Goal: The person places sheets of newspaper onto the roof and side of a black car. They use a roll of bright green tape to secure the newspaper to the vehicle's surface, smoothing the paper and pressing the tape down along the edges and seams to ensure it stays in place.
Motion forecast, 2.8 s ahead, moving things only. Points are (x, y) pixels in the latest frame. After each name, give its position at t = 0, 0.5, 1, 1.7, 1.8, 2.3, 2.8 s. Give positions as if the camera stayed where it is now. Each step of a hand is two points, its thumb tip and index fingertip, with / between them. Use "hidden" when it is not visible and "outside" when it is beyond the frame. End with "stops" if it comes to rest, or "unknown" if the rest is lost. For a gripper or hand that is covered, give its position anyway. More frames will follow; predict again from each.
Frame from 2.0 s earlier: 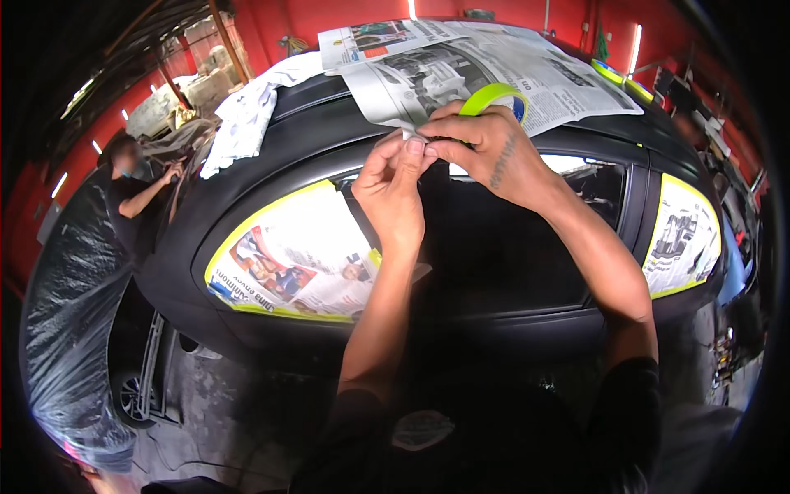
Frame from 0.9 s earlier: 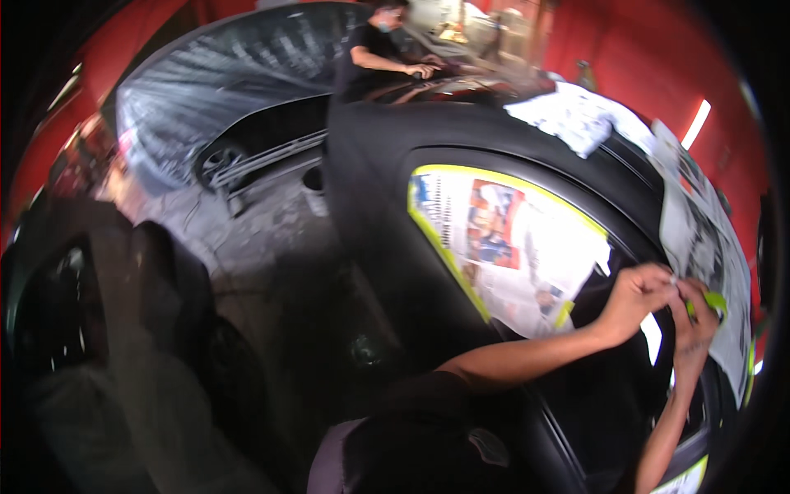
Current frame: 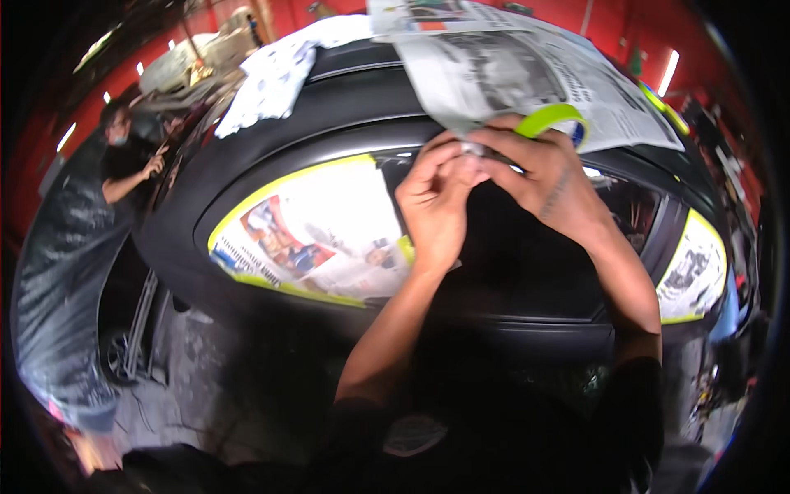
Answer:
World News newspaper sheet: (525, 77) (542, 80) stops
left hand: (470, 160)/(466, 145) (455, 155)/(455, 142) (457, 154)/(458, 144) (440, 147)/(450, 148) (446, 155)/(453, 146) (465, 163)/(458, 150) (461, 158)/(460, 152)
right hand: (489, 162)/(479, 134) (483, 165)/(472, 140) (490, 168)/(477, 144) (489, 173)/(484, 155) (490, 176)/(482, 152) (488, 170)/(483, 145) (491, 158)/(485, 142)

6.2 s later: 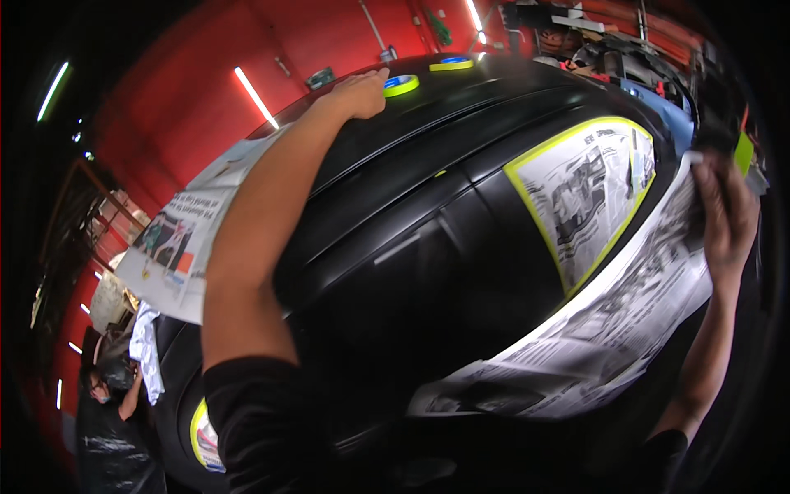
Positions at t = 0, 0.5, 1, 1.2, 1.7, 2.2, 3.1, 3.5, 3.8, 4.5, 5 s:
World News newspaper sheet: (605, 340) (565, 351) (517, 362) (504, 371) (447, 406) (538, 398) (389, 433) (381, 424) (357, 425) (371, 434) (383, 424)
bright green tape roll: (743, 153) hidden hidden hidden hidden hidden (544, 239) (550, 313) (403, 400) (390, 385) (405, 382)
bright green tape roll: (399, 85) (269, 135) (210, 226) stops
left hand: (381, 93)/(383, 77) (252, 150)/(258, 135) (302, 246)/(301, 210) (414, 377)/(412, 356) (308, 429)/(312, 414) outside (263, 381)/(260, 375) (296, 365)/(292, 358) (317, 368)/(302, 353) (373, 398)/(365, 375) (391, 395)/(389, 378)

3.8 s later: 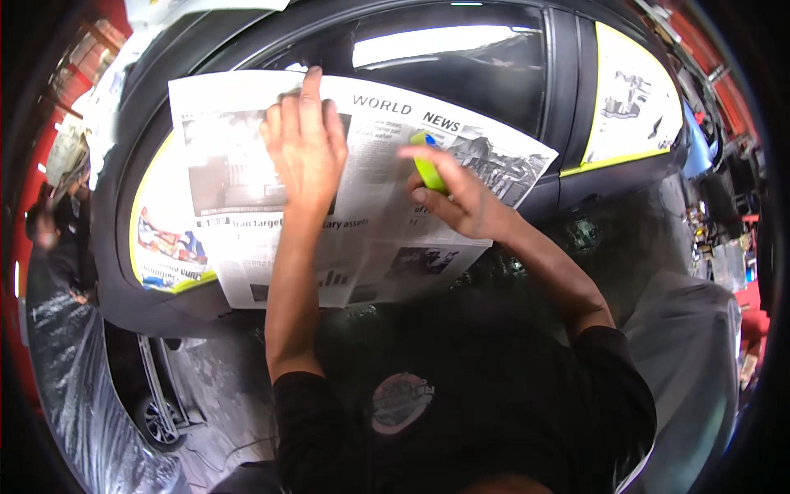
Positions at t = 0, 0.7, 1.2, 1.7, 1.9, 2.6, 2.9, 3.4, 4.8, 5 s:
World News newspaper sheet: (358, 191) (374, 207) (391, 196) (397, 193) (393, 194) (383, 190) (387, 197) (394, 193) (341, 191) (337, 189)
bright green tape roll: (428, 163) (416, 142) (431, 146) (423, 130) (416, 129) (405, 137) (402, 133) (391, 131) (364, 138) (362, 136)
left hand: (327, 106)/(320, 76) (391, 153)/(391, 121) (409, 159)/(414, 135) (410, 152)/(407, 137) (415, 156)/(415, 135) (368, 155)/(372, 130) (408, 165)/(394, 143) (404, 165)/(389, 155) (335, 154)/(311, 130) (336, 145)/(323, 129)
right hand: (425, 196)/(405, 149) (439, 166)/(414, 123) (459, 168)/(445, 146) (447, 151)/(449, 117) (447, 146)/(441, 124) (444, 144)/(428, 125) (442, 144)/(424, 125) (440, 134)/(441, 113) (376, 175)/(363, 140) (374, 170)/(357, 135)

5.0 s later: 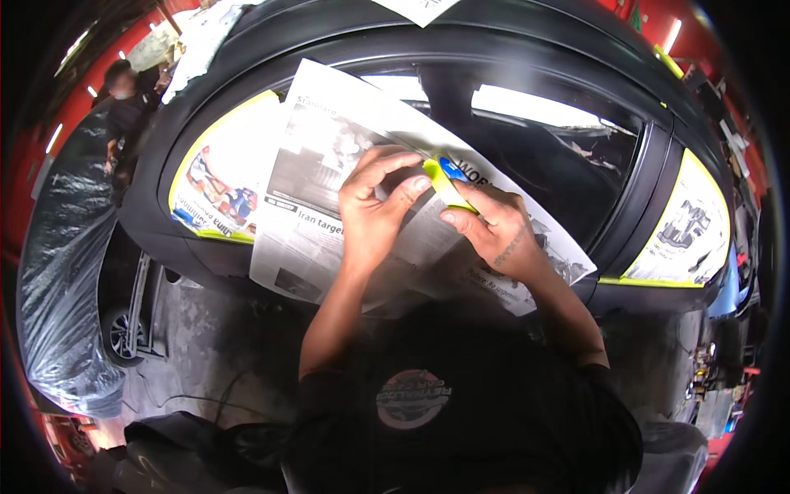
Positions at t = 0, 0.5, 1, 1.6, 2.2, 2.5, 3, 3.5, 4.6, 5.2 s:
World News newspaper sheet: (407, 222) (401, 215) (403, 216) (382, 214) (376, 216) (374, 212) (364, 227) (389, 232) (389, 220) (433, 239)
bright green tape roll: (451, 183) (450, 170) (447, 172) (420, 130) (418, 123) (418, 122) (414, 125) (480, 172) (471, 143) (578, 266)
left hand: (424, 181)/(417, 159) (408, 143)/(411, 141) (420, 145)/(416, 144) (309, 70)/(306, 69) (306, 64)/(306, 62) (310, 64)/(306, 58) (310, 96)/(309, 66) (343, 84)/(319, 54) (409, 125)/(404, 91) (434, 157)/(448, 125)
right hand: (448, 219)/(446, 179) (447, 202)/(450, 169) (443, 205)/(445, 169) (436, 178)/(412, 146) (443, 169)/(409, 132) (449, 167)/(407, 124) (438, 160)/(405, 120) (503, 182)/(483, 151) (489, 169)/(472, 145) (582, 285)/(570, 257)

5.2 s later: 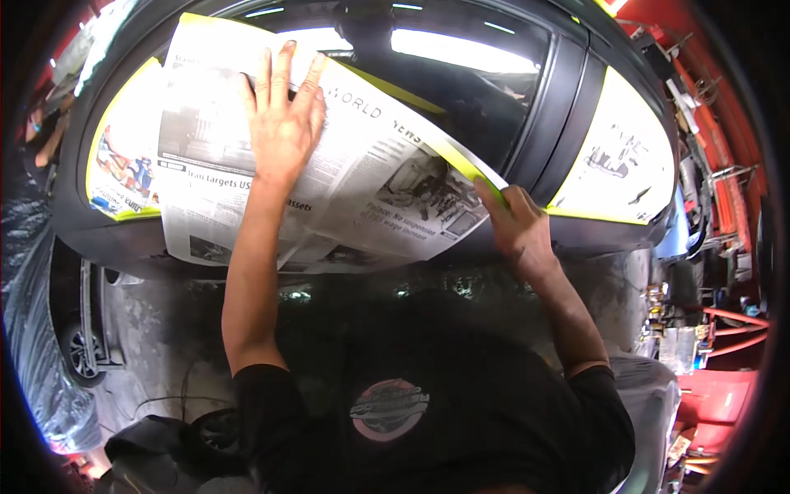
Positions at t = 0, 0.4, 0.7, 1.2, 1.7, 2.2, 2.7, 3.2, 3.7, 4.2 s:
World News newspaper sheet: (321, 173) (326, 191) (339, 200) (344, 190) (339, 192) (355, 188) (345, 188) (338, 182) (345, 170) (319, 171)
bright green tape roll: (489, 189) (486, 162) (516, 191) (515, 191) (526, 200) (529, 207) (525, 200) (518, 203) (563, 251) (553, 199)
left hand: (316, 92)/(326, 57) (359, 85)/(320, 46) (364, 88)/(316, 53) (378, 104)/(340, 70) (466, 140)/(416, 108) (471, 148)/(420, 111) (497, 183)/(481, 161) (505, 192)/(491, 190) (499, 169)/(487, 163) (184, 27)/(176, 23)
right hand: (498, 210)/(476, 178) (491, 179)/(476, 154) (520, 208)/(504, 188) (520, 205)/(509, 185) (529, 216)/(517, 193) (529, 219)/(522, 198) (524, 212)/(518, 192) (520, 217)/(513, 195) (568, 244)/(562, 225) (543, 201)/(536, 174)

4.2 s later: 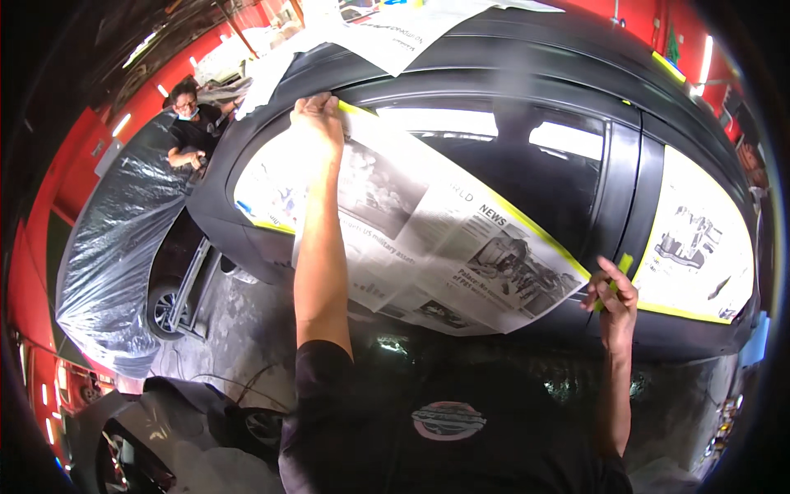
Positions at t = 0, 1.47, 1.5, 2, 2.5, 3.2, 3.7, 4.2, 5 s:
World News newspaper sheet: (426, 235) (446, 246) (443, 253) (441, 194) (452, 198) (459, 199) (453, 197) (456, 197) (462, 197)
bright green tape roll: (612, 284) (652, 197) (650, 192) (650, 131) (657, 161) (661, 170) (657, 165) (652, 169) (652, 170)
left hand: (330, 101)/(324, 96) (245, 178)/(241, 173) (255, 176)/(251, 171) (252, 129)/(252, 129) (255, 131)/(255, 134) (241, 136)/(241, 139) (231, 145)/(233, 147) (231, 146)/(232, 147) (232, 144)/(237, 142)
right hand: (603, 285)/(600, 259) (603, 230)/(605, 221) (607, 226)/(609, 217) (596, 133)/(600, 130) (608, 140)/(622, 134) (618, 137)/(620, 138) (613, 128)/(617, 130) stops

